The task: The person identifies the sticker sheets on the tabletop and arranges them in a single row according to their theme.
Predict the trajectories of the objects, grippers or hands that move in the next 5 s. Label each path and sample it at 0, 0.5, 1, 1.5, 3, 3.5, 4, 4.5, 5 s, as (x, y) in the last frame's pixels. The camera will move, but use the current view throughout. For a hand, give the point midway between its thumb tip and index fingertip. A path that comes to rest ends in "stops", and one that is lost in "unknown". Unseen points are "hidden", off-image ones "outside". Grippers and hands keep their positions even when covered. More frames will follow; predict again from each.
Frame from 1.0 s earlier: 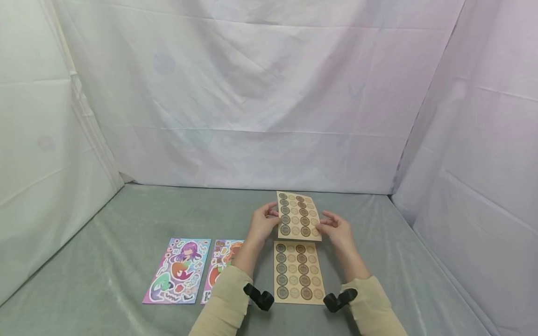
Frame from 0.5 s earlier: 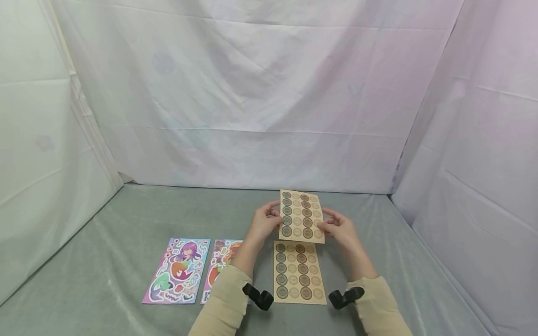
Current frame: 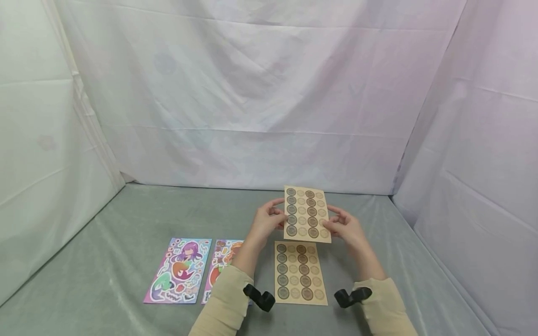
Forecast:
tan sheet of round stickers: (307, 215) (308, 216) (312, 221) (316, 228) (330, 248) (338, 252) (344, 257) (345, 261) (348, 264)
left hand: (287, 209) (288, 210) (293, 215) (296, 221) (310, 242) (316, 246) (322, 249) (323, 254) (325, 259)
right hand: (327, 215) (328, 216) (333, 221) (337, 227) (351, 246) (359, 250) (365, 252) (367, 257) (370, 258)

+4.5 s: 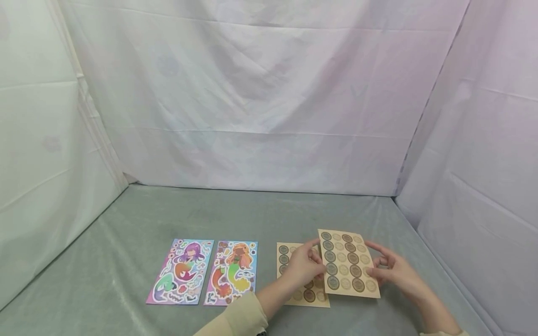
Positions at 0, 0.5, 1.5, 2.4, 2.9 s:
tan sheet of round stickers: (347, 263) (351, 266) (352, 275) stops
left hand: (325, 256) (327, 260) (329, 271) stops
right hand: (370, 259) (372, 260) (370, 267) (369, 270) (367, 273)

